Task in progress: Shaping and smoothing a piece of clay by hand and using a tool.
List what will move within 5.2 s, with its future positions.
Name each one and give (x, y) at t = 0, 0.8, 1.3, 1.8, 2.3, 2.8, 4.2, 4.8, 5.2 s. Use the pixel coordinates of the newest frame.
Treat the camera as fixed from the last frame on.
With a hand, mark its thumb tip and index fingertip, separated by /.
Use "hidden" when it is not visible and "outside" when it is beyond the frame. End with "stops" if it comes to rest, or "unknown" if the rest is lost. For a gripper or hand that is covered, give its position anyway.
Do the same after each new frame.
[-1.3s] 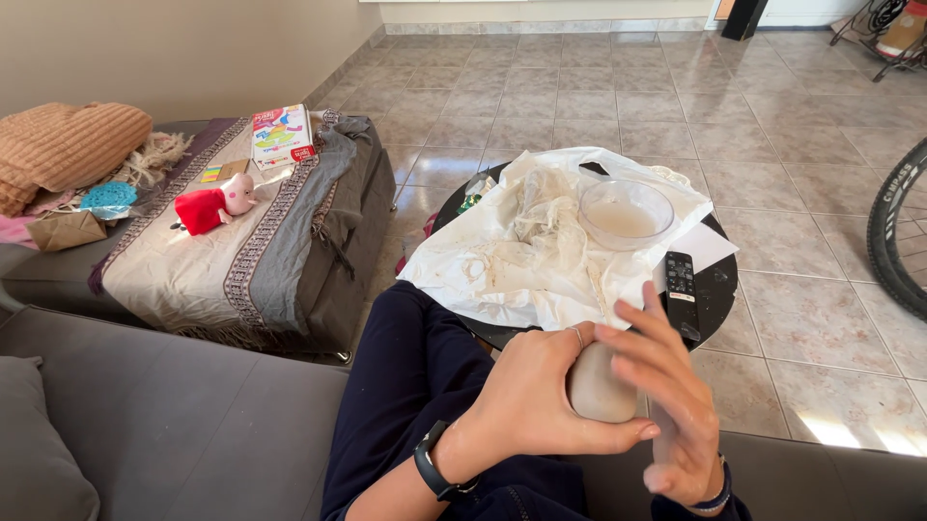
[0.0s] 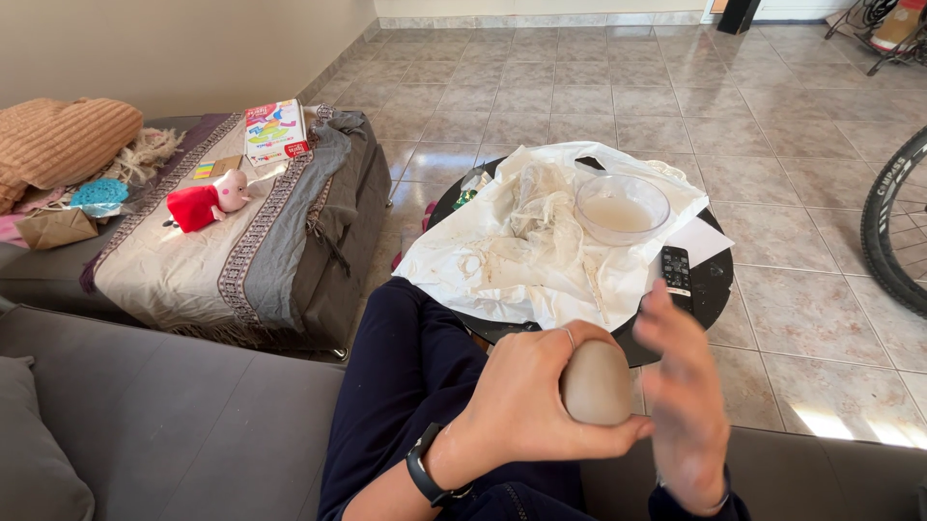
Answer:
rounded lump of gray clay: (597, 384) (599, 384) (607, 391) (591, 381) (593, 387) (609, 397) (606, 380) (615, 389) (595, 373)
left hand: (639, 437)/(606, 354) (641, 429)/(609, 346) (657, 446)/(621, 364) (637, 447)/(607, 347) (636, 466)/(606, 340) (656, 465)/(608, 303) (634, 429)/(629, 339) (651, 433)/(633, 352) (625, 422)/(617, 331)
right hand: (706, 459)/(625, 376) (678, 433)/(600, 399) (740, 438)/(666, 379) (718, 458)/(626, 421) (702, 427)/(616, 397) (737, 411)/(652, 354) (753, 474)/(627, 413) (744, 430)/(632, 363) (708, 461)/(600, 409)

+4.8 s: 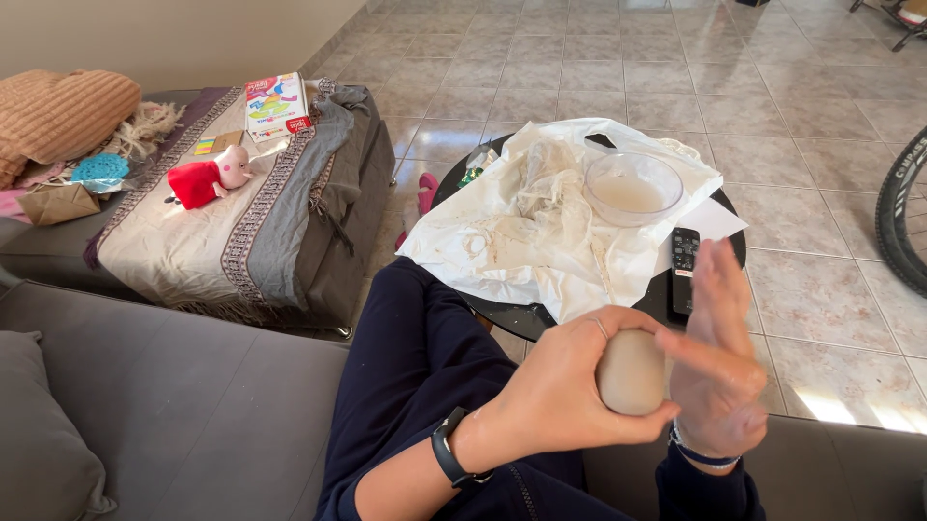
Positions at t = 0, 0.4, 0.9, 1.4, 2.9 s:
rounded lump of gray clay: (632, 372) (611, 356) (628, 377) (617, 368) (615, 369)
left hand: (669, 417)/(650, 336) (642, 405)/(634, 314) (664, 419)/(647, 339) (655, 410)/(643, 329) (654, 412)/(642, 330)
right hand: (765, 415)/(648, 346) (727, 445)/(615, 392) (799, 451)/(675, 372) (755, 424)/(634, 364) (773, 433)/(648, 362)

